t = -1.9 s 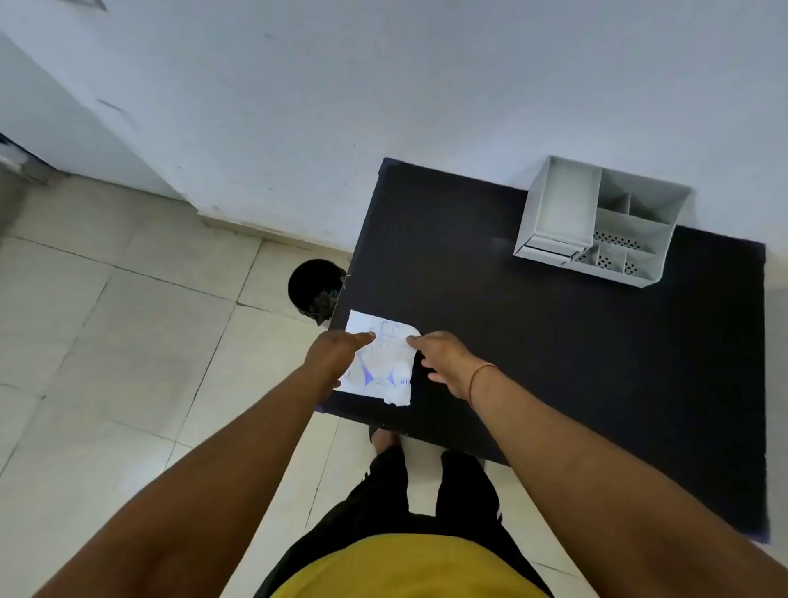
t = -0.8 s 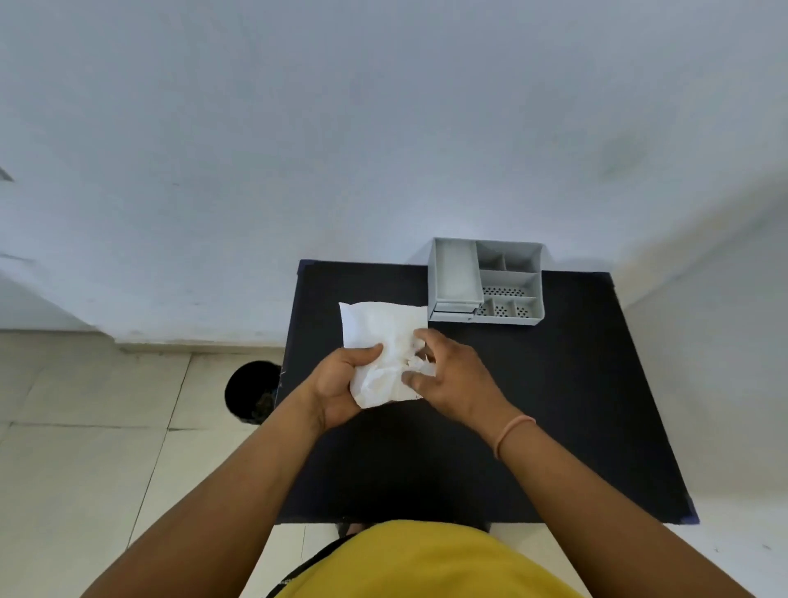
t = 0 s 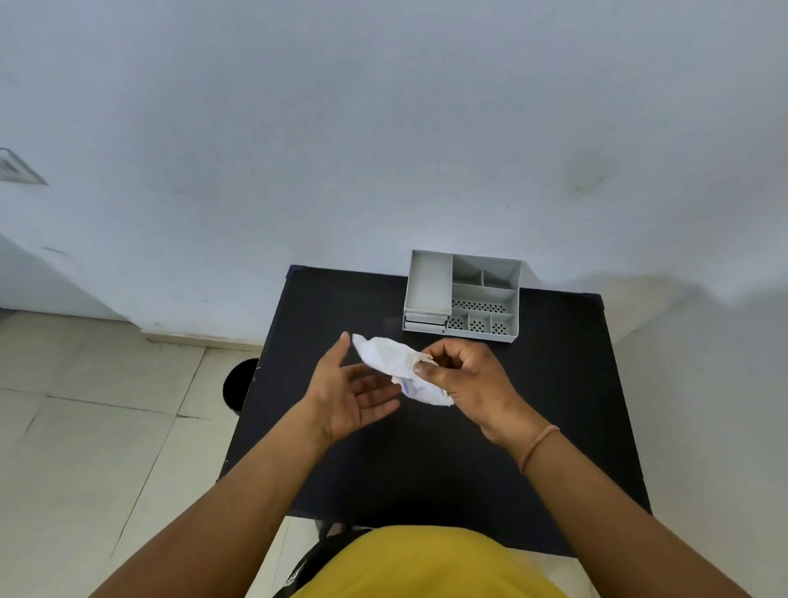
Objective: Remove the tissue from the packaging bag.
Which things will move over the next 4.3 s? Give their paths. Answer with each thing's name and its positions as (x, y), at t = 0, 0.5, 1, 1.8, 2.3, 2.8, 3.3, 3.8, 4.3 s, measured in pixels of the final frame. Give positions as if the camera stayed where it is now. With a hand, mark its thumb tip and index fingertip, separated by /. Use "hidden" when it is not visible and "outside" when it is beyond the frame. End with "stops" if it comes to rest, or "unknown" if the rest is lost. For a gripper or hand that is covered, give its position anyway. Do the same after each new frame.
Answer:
white packaging bag with blue print: (400, 369) (379, 435) (303, 398) (312, 416) (306, 403) (304, 424) (303, 419) (297, 424) (293, 427)
left hand: (361, 339)/(386, 369) (367, 399)/(372, 401) (278, 375)/(283, 377) (297, 411)/(295, 411) (329, 414)/(322, 422) (275, 418)/(276, 416) (287, 409)/(280, 414) (283, 420)/(286, 405) (279, 425)/(278, 408)
right hand: (416, 368)/(419, 368) (374, 419)/(372, 407) (340, 401)/(336, 394) (351, 419)/(354, 418) (342, 419)/(331, 415) (338, 423)/(329, 427) (332, 418)/(331, 413) (336, 430)/(328, 430) (341, 425)/(343, 416)

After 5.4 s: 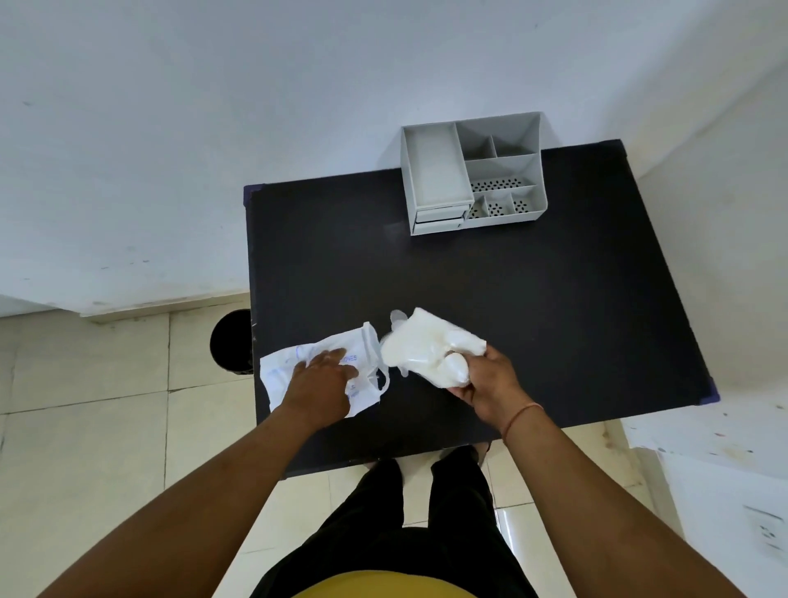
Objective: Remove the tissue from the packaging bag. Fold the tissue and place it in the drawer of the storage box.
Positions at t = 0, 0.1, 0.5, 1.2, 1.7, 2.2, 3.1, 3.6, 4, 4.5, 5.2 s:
white tissue: (430, 346) (432, 335) (430, 337) (452, 307) (458, 315) (485, 285) (394, 254) (389, 252) (397, 254) (432, 250) (455, 230)
small gray storage box drawer: (441, 215) (441, 215) (441, 215) (441, 215) (441, 215) (441, 215) (447, 199) (457, 197) (465, 201) (534, 139) (534, 139)
left hand: (348, 387)/(358, 364) (361, 359)/(367, 342) (412, 321)/(418, 326) (418, 281)/(437, 304) (465, 300)/(464, 295) (488, 271)/(486, 277) (396, 248)/(393, 242) (394, 249)/(389, 240) (405, 248)/(399, 244) (441, 245)/(431, 245) (433, 246)/(445, 246)
right hand: (452, 353)/(453, 337) (453, 347)/(453, 329) (449, 333)/(442, 316) (477, 330)/(473, 310) (489, 320)/(487, 310) (509, 301)/(502, 292) (440, 212)/(435, 217) (462, 219)/(456, 235) (462, 242)/(461, 245) (479, 220)/(473, 230) (474, 236)/(469, 224)

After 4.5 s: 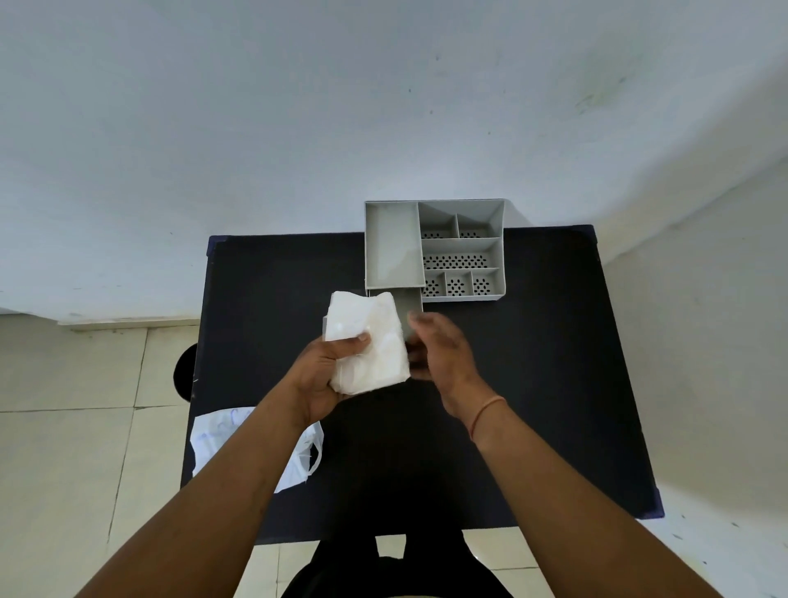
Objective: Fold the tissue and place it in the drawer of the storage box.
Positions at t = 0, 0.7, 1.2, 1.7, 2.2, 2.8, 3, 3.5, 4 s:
white tissue: (366, 342) (396, 319) (398, 312) (395, 317) (396, 323) (398, 320) (396, 317) (390, 325) (394, 315)
left hand: (370, 341)/(369, 332) (371, 333)/(380, 338) (380, 314)/(383, 306) (374, 340)/(386, 326) (376, 351)/(389, 330) (397, 358)/(396, 326) (384, 346)/(396, 316) (389, 369)/(374, 341) (375, 378)/(373, 375)
right hand: (413, 319)/(410, 325) (414, 328)/(413, 312) (415, 325)/(407, 319) (421, 344)/(407, 323) (424, 354)/(413, 338) (404, 348)/(403, 323) (406, 345)/(394, 308) (405, 347)/(400, 320) (411, 370)/(398, 347)

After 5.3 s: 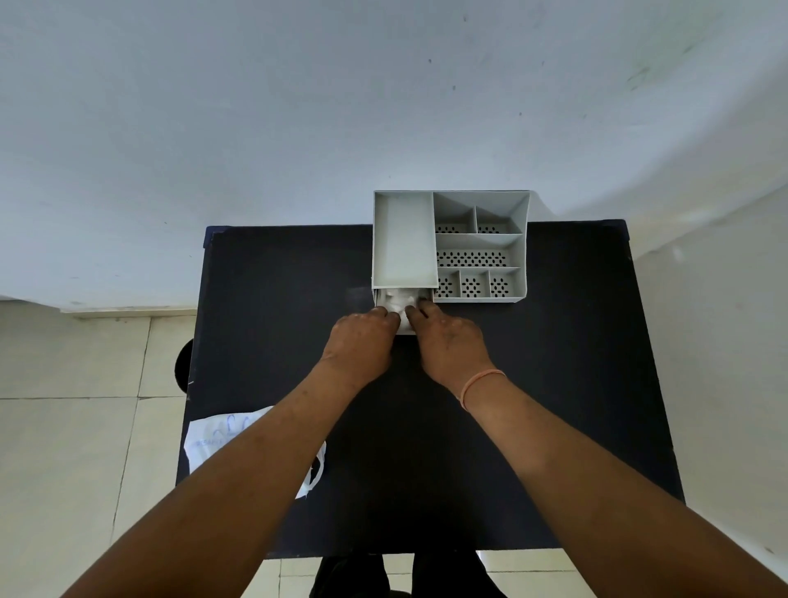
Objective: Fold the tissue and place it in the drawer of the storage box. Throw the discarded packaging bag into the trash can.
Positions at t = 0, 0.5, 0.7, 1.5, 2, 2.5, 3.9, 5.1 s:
white packaging bag with blue print: (239, 446) (239, 446) (239, 446) (239, 446) (239, 446) (204, 477) outside (152, 358)
small gray storage box drawer: (403, 314) (406, 306) (406, 302) (402, 293) (402, 293) (402, 293) (402, 293) hidden
left hand: (383, 339)/(389, 323) (383, 327)/(383, 310) (383, 316)/(389, 298) (347, 331)/(348, 320) (219, 416)/(216, 417) (215, 452)/(187, 420) outside (127, 353)/(135, 356)
right hand: (427, 341)/(414, 310) (425, 315)/(425, 306) (428, 312)/(426, 301) (401, 319)/(400, 311) (268, 400)/(273, 377) (230, 435)/(236, 440) outside (172, 368)/(174, 358)

